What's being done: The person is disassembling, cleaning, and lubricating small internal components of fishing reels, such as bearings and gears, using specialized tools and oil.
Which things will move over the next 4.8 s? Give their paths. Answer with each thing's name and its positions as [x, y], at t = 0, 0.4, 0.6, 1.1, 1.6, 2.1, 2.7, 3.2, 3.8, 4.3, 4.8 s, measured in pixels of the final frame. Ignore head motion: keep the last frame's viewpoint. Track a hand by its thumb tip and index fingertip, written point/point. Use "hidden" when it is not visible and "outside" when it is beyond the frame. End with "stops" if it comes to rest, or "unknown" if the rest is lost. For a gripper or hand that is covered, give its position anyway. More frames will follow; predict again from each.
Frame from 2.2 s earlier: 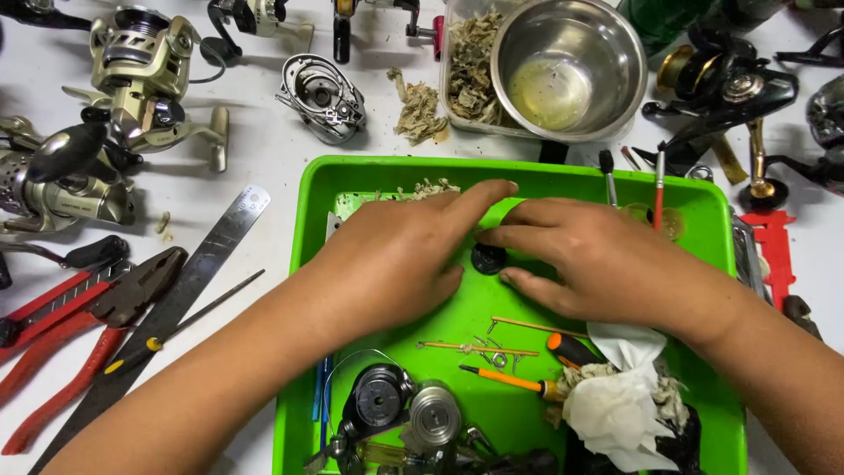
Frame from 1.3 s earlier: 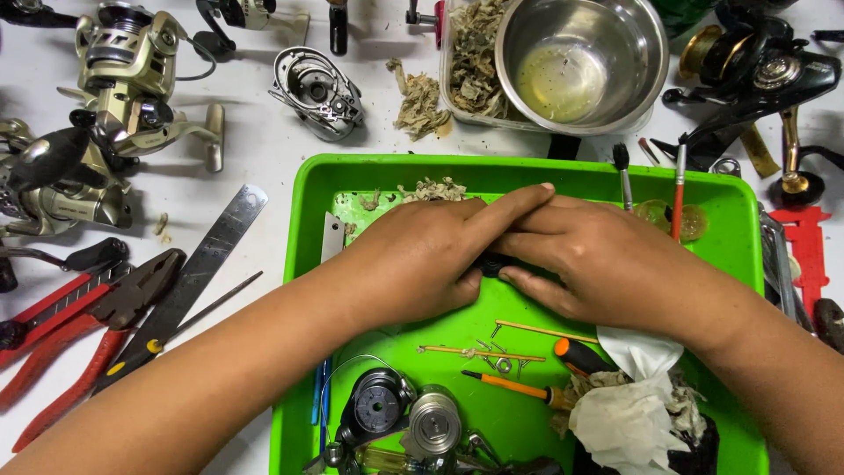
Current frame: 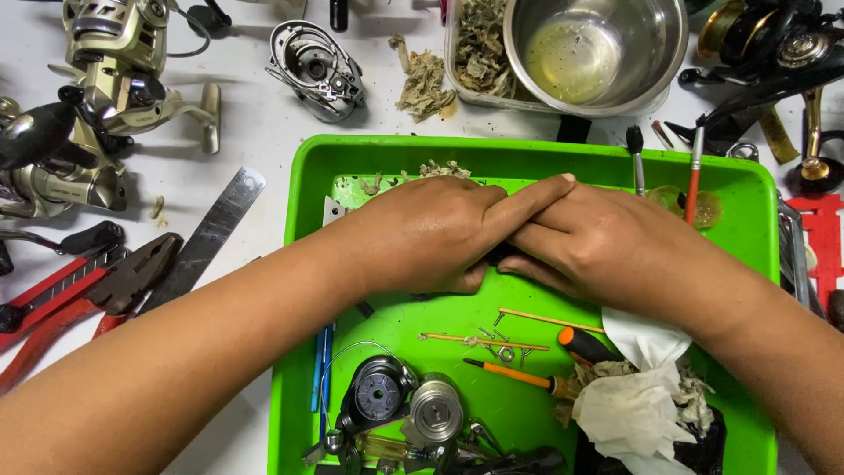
small black ring-shaped reel part: [497, 255] [496, 253] [497, 251] [498, 249] [500, 242] [505, 250] hidden hidden hidden [516, 251] [527, 252]
left hand: [477, 263]/[565, 181] [476, 264]/[567, 177] [479, 260]/[573, 173] [482, 260]/[575, 162] [478, 261]/[540, 186] [470, 265]/[539, 206] [496, 246]/[553, 224] [496, 248]/[554, 224] [498, 240]/[562, 216] [496, 275]/[549, 202] [509, 255]/[505, 274]
right hand: [506, 264]/[514, 230] [508, 261]/[512, 233] [508, 264]/[509, 231] [513, 262]/[523, 237] [570, 247]/[570, 233] [566, 243]/[558, 228] [538, 268]/[533, 276] [545, 265]/[537, 276] [531, 260]/[521, 269] [529, 260]/[531, 259] [537, 258]/[535, 263]

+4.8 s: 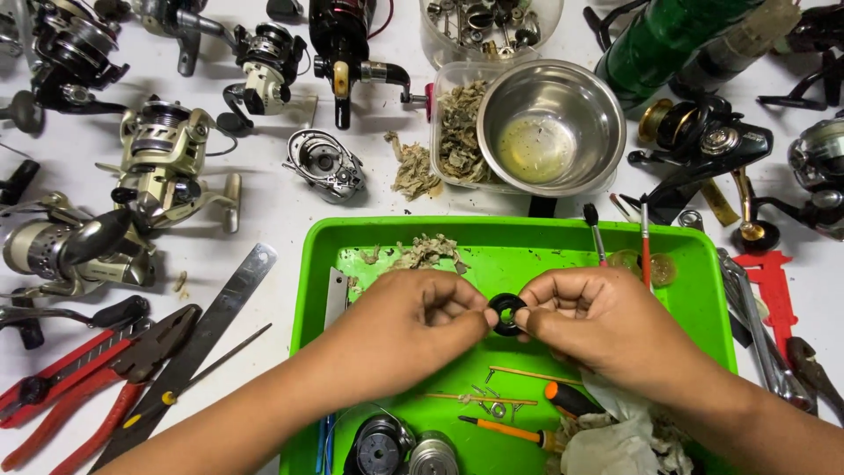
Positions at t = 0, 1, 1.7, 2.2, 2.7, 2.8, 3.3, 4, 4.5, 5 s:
small black ring-shaped reel part: [506, 314] [501, 330] [502, 340] [501, 344] [495, 334] [494, 334] [493, 332] [497, 334] stops
left hand: [490, 319]/[487, 335] [493, 338]/[478, 349] [492, 351]/[483, 356] [492, 355]/[482, 363] [484, 345]/[475, 351] [484, 345]/[475, 351] [483, 342]/[471, 349] [487, 344]/[477, 353] [457, 317]/[485, 345] [464, 315]/[485, 346]
right hand: [517, 318]/[516, 323] [508, 333]/[517, 347] [552, 335]/[531, 308] [569, 323]/[554, 297] [568, 327]/[549, 301] [563, 328]/[546, 303] [552, 331]/[536, 307] [509, 335]/[496, 324] [512, 329]/[505, 323] [514, 330]/[504, 324]

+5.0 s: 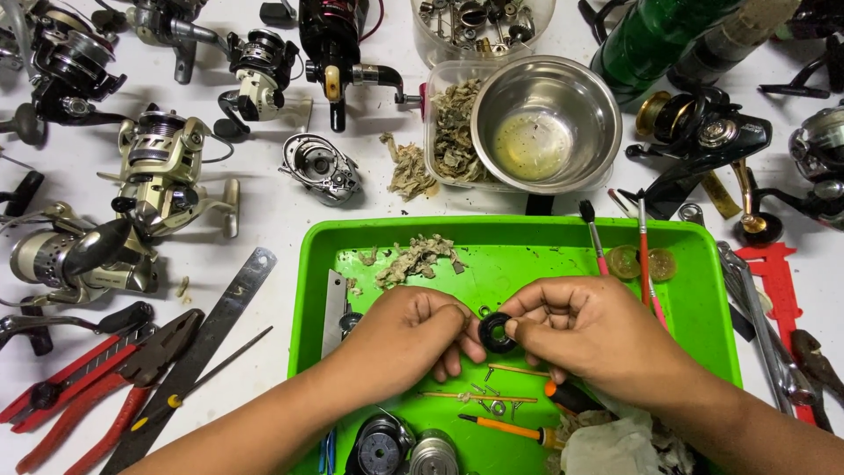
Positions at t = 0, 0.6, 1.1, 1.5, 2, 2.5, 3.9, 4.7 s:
left hand: [459, 317]/[481, 347] [468, 326]/[486, 344] [472, 313]/[486, 331] [467, 302]/[472, 309] [486, 324]/[489, 314] [488, 326]/[485, 325] [483, 324]/[476, 324] [482, 320]/[473, 322]
right hand: [511, 330]/[501, 324] [510, 332]/[502, 324] [513, 331]/[504, 322] [514, 330]/[506, 319] [512, 328]/[505, 320] [505, 328]/[498, 323] [513, 325]/[490, 302] [510, 324]/[493, 300]

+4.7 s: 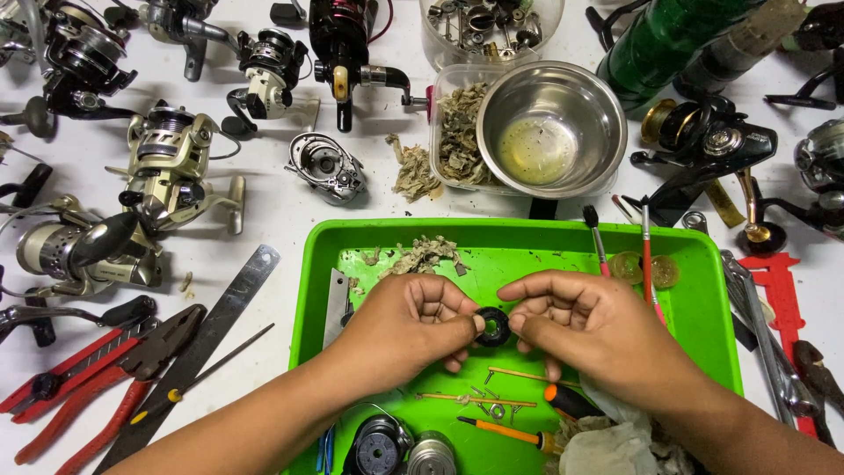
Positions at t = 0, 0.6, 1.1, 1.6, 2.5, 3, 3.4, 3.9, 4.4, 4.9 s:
small black ring-shaped reel part: [492, 326] [494, 328] [493, 314] [490, 317] [484, 312] [485, 310] stops
left hand: [484, 322]/[475, 324] [483, 325]/[480, 323] [483, 311]/[481, 311] [489, 311]/[493, 315] [480, 303]/[478, 308] stops
right hand: [512, 327]/[495, 302] [505, 330]/[494, 321] [506, 316]/[492, 304] [503, 315]/[491, 266] [540, 429]/[540, 429] [530, 419]/[541, 421] [549, 361]/[537, 356] [517, 323]/[512, 312] [497, 332]/[488, 323] [493, 327]/[485, 320]

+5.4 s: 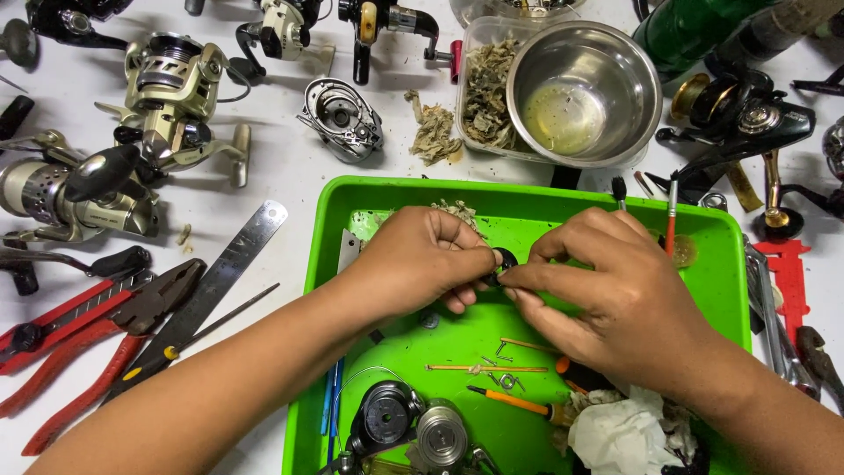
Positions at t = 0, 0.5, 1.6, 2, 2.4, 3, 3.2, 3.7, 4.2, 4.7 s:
small black ring-shaped reel part: [501, 267] [502, 266] [504, 268] [504, 267] [505, 270] [512, 274] [513, 273] [515, 270] [515, 269] [524, 257]
left hand: [498, 256]/[489, 268] [498, 260]/[490, 267] [491, 267]/[491, 274] [491, 265]/[490, 274] [503, 260]/[491, 276] [512, 270]/[496, 276] [515, 270]/[503, 279] [481, 257]/[510, 246] [474, 251]/[496, 219] [477, 223]/[491, 201]
right hand: [515, 289]/[505, 279] [507, 288]/[513, 278] [506, 288]/[515, 278] [502, 281]/[518, 279] [528, 281]/[528, 258] [520, 283]/[520, 276] [520, 281]/[523, 273] [526, 275]/[527, 267] [529, 275]/[530, 268] [539, 266]/[537, 253]

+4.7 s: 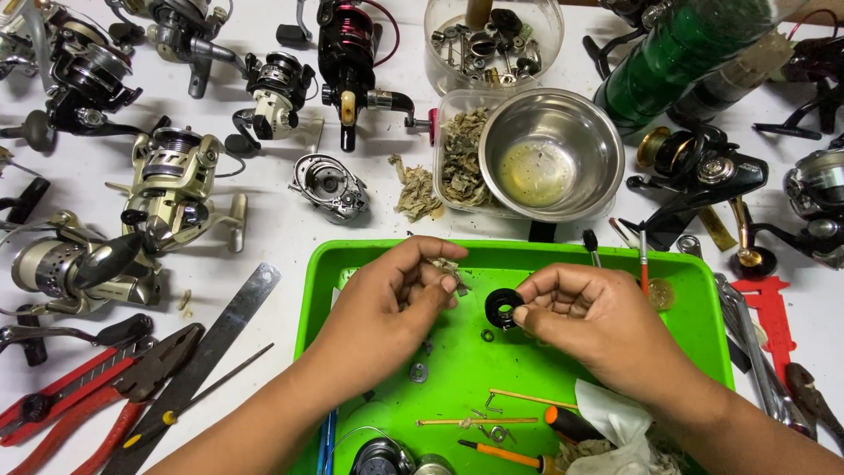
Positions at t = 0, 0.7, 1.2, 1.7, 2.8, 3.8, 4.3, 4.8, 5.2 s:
small black ring-shaped reel part: [504, 309] [500, 327] [499, 346] [498, 341] [492, 338] [490, 338] stops
left hand: [451, 284]/[465, 262] [492, 351]/[512, 305] [490, 340]/[475, 340] [481, 348]/[480, 329] [476, 352]/[469, 329] stops
right hand: [518, 317]/[516, 304] [508, 325]/[514, 324] [506, 337]/[506, 340] [503, 330]/[504, 332] [601, 339]/[600, 263] [576, 348]/[567, 281] [511, 362]/[506, 352] [491, 346]/[514, 363] [497, 348]/[509, 361]

